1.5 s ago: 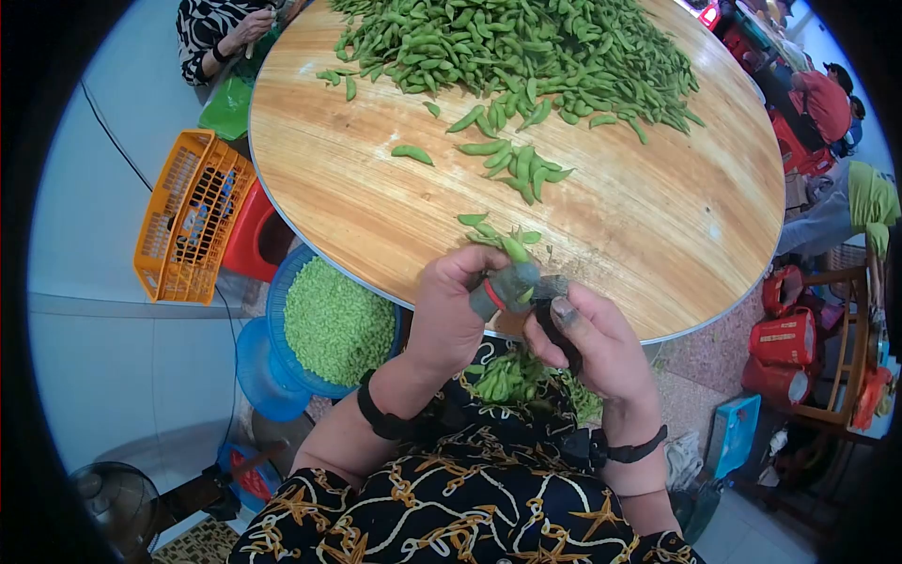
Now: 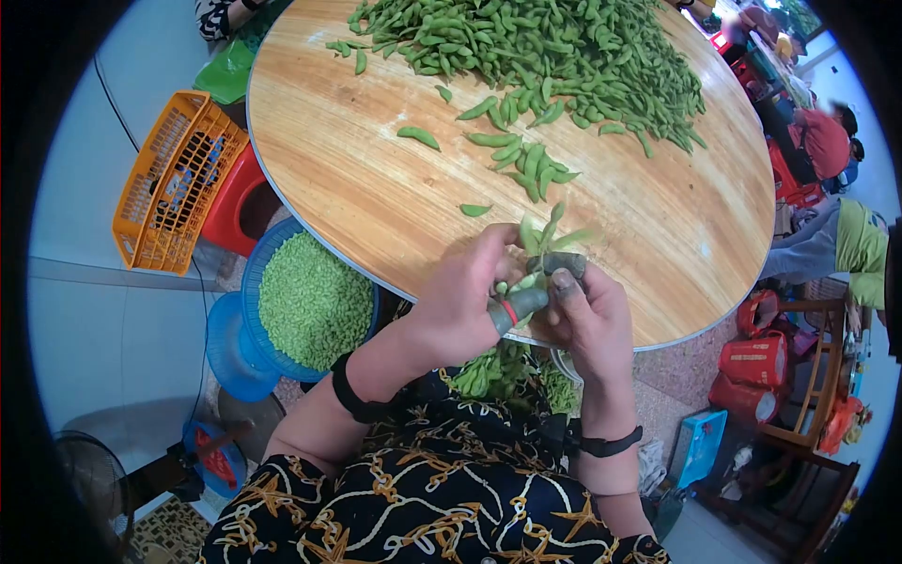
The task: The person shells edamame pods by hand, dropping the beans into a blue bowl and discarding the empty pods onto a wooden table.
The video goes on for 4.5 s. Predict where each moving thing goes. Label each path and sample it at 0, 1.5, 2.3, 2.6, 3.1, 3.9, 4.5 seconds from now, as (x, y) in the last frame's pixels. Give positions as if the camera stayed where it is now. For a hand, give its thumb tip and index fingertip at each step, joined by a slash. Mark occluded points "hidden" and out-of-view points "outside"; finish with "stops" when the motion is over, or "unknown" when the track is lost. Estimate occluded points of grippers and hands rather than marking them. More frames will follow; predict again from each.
edamame sprig with pods: (547, 240) (578, 285) (514, 228) (525, 242) (522, 250) (527, 252) (534, 299)
handful of shelled beans: (500, 288) (486, 265) hidden hidden hidden (490, 291) (455, 341)
left hand: (532, 291)/(526, 221) (530, 278)/(538, 264) (519, 267)/(532, 254) (523, 276)/(532, 262) (527, 292)/(531, 290) (529, 295)/(534, 288) (488, 316)/(533, 321)
right hand: (545, 280)/(543, 280) (581, 293)/(581, 294) (548, 298)/(523, 314) (551, 302)/(529, 319) (550, 311)/(517, 323) (545, 300)/(531, 311) (574, 296)/(526, 285)

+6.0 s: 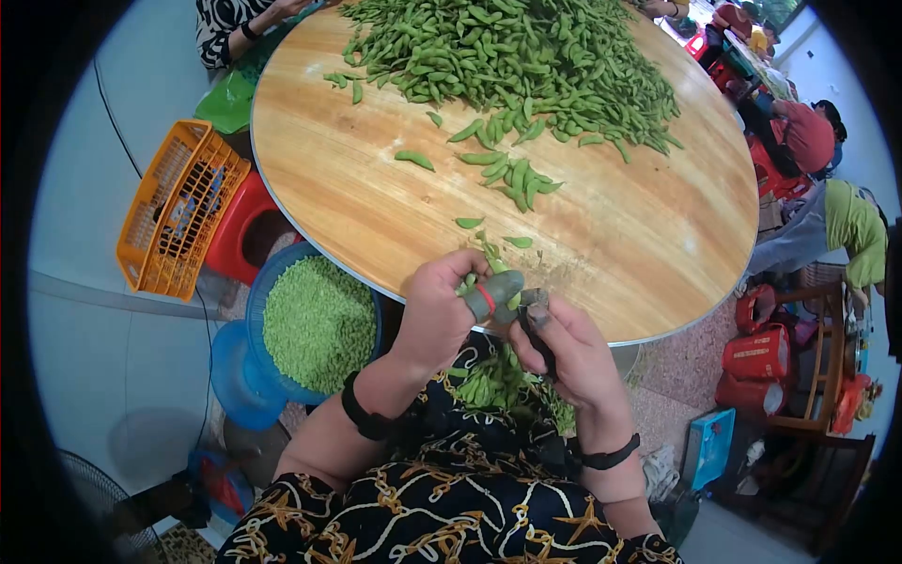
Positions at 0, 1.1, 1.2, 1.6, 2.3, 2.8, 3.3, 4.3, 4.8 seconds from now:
edamame sprig with pods: (496, 262) (554, 268) (537, 302) (539, 299) (586, 276) (601, 271) (600, 272) (613, 278) (608, 276)
handful of shelled beans: (467, 285) (494, 310) (496, 314) hidden hidden hidden hidden hidden hidden
left hand: (505, 274)/(495, 282) (513, 319)/(513, 258) (511, 322)/(518, 257) (505, 355)/(513, 341) (298, 298)/(299, 282) (375, 352)/(379, 325) (320, 335)/(323, 311) (313, 320)/(316, 295) (325, 368)/(328, 340)
right hand: (534, 307)/(518, 332) (554, 284)/(562, 263) (528, 312)/(530, 292) (529, 317)/(529, 328) (588, 282)/(585, 275) (601, 271)/(597, 267) (599, 271)/(599, 267) (610, 278)/(608, 273) (607, 274)/(604, 268)

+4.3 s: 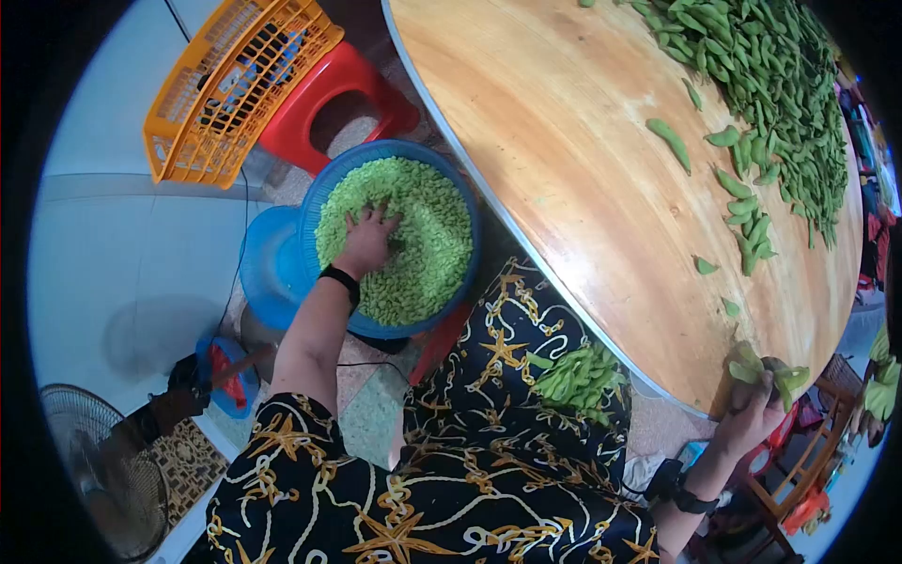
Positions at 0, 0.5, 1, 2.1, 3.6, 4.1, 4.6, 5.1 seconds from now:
edamame sprig with pods: (767, 374) (766, 373) (751, 384) hidden hidden hidden hidden hidden
green edamame pod: hidden hidden hidden hidden (792, 354) (777, 372) (764, 385) (748, 394)
left hand: (392, 245)/(402, 214) (391, 303)/(403, 271) (342, 238)/(344, 227) (710, 320)/(735, 304) (755, 375)/(786, 371) (773, 400)/(784, 375) (768, 366)/(766, 363) (755, 391)/(757, 383)
right hand: (765, 373)/(765, 365) (767, 372)/(766, 362) (754, 383)/(757, 373) (794, 291)/(806, 266) (779, 370)/(782, 366) (779, 384)/(767, 385) (771, 400)/(747, 424) (750, 395)/(735, 420)

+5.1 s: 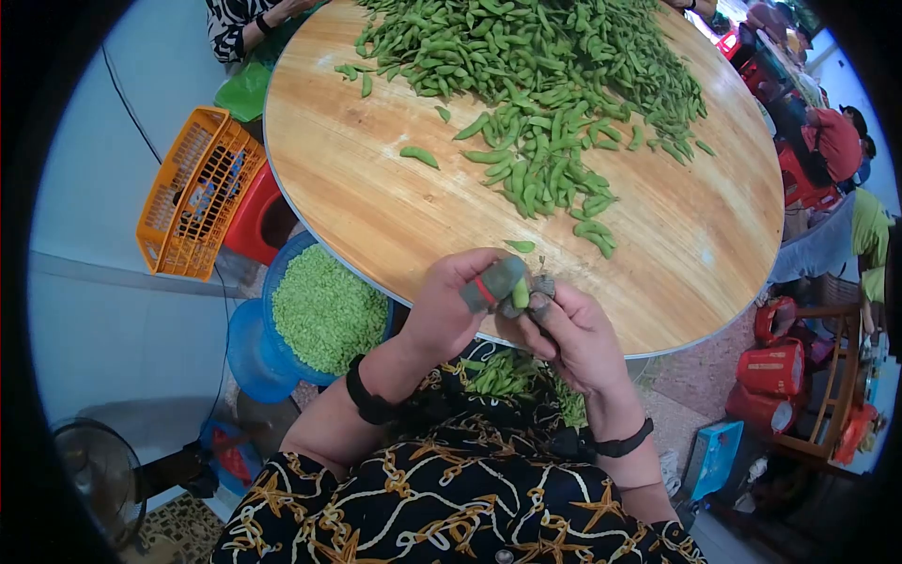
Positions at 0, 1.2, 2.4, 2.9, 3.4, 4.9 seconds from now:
green edamame pod: hidden hidden (570, 260) (538, 271) (533, 274) hidden
left hand: (516, 285)/(523, 281) (477, 302)/(482, 281) (549, 270)/(553, 252) (539, 264)/(538, 261) (548, 291)/(542, 269) (538, 275)/(547, 270)
right hand: (533, 297)/(529, 324) (496, 290)/(493, 291) (582, 281)/(597, 274) (561, 291)/(544, 306) (555, 298)/(545, 310) (556, 277)/(553, 281)

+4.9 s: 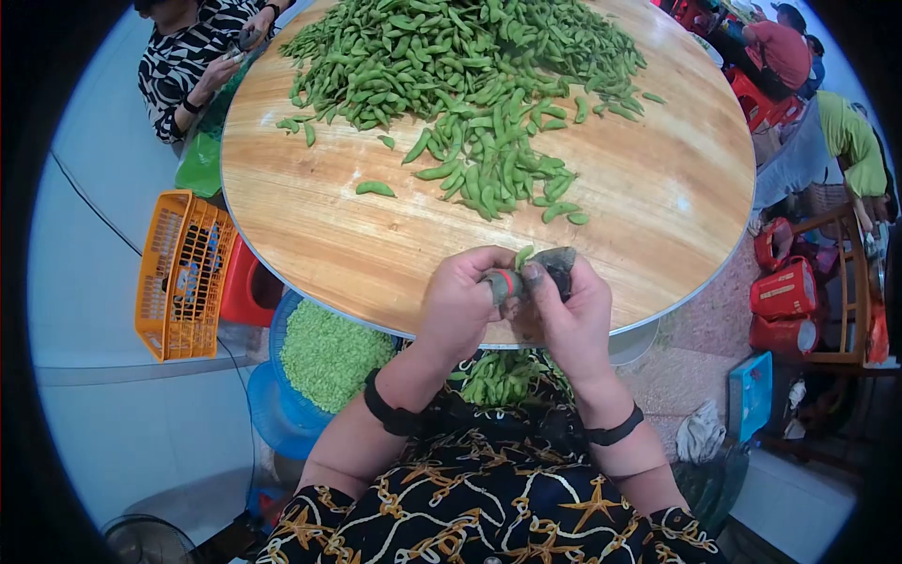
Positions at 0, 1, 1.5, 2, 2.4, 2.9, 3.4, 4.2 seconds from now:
green edamame pod: (523, 258) (528, 278) (522, 274) hidden hidden hidden hidden hidden
green edamame pod: hidden hidden hidden (527, 289) (505, 259) (512, 276) (505, 271) hidden
left hand: (512, 274)/(520, 266) (514, 275)/(513, 259) (526, 285)/(527, 271) (511, 289)/(529, 271) (509, 279)/(512, 256) (514, 282)/(512, 278) (515, 288)/(508, 263) (493, 280)/(500, 247)
right hand: (528, 272)/(527, 276) (546, 282)/(534, 307) (534, 280)/(525, 297) (556, 214)/(581, 223) (532, 275)/(531, 288) (536, 292)/(525, 313) (529, 284)/(521, 299) (519, 269)/(515, 272)

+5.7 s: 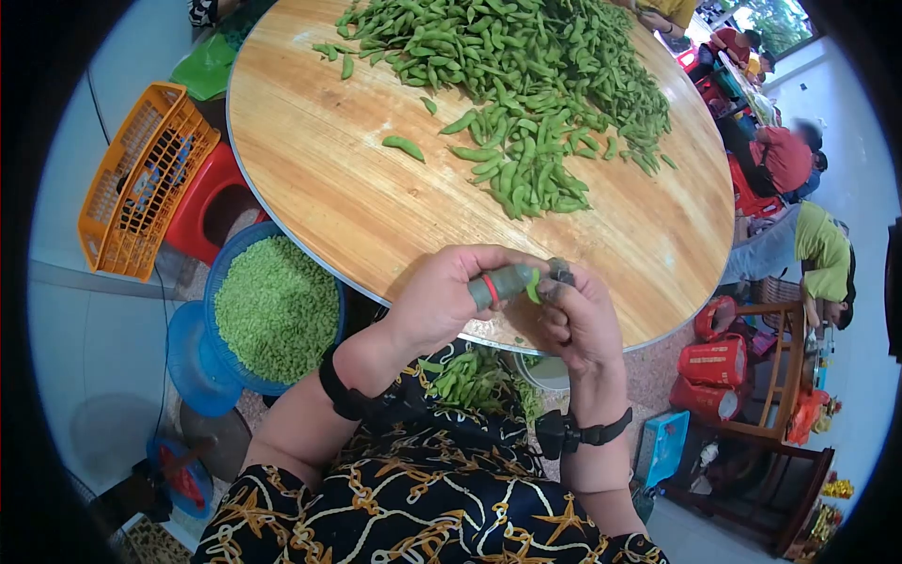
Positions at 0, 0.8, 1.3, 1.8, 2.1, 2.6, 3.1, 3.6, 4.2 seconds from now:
green edamame pod: (533, 288) (534, 315) (544, 296) hidden hidden hidden hidden hidden hidden
green edamame pod: hidden hidden (575, 210) (555, 226) (550, 254) (540, 286) (545, 291) (548, 279) (567, 365)
handful of shelled beans: hidden (494, 284) (502, 275) (496, 304) (495, 289) (492, 261) (495, 270) (499, 280) hidden
left hand: (525, 287)/(538, 264) (530, 299)/(518, 291) (533, 288)/(541, 276) (532, 315)/(531, 302) (533, 301)/(544, 271) (533, 266)/(530, 262) (534, 275)/(535, 269) (534, 293)/(526, 268) (511, 345)/(534, 328)
right hand: (541, 281)/(535, 282) (548, 301)/(535, 316) (560, 292)/(545, 302) (575, 243)/(582, 241) (566, 280)/(577, 276) (560, 291)/(536, 300) (541, 290)/(536, 310) (543, 298)/(538, 303) (570, 324)/(559, 338)

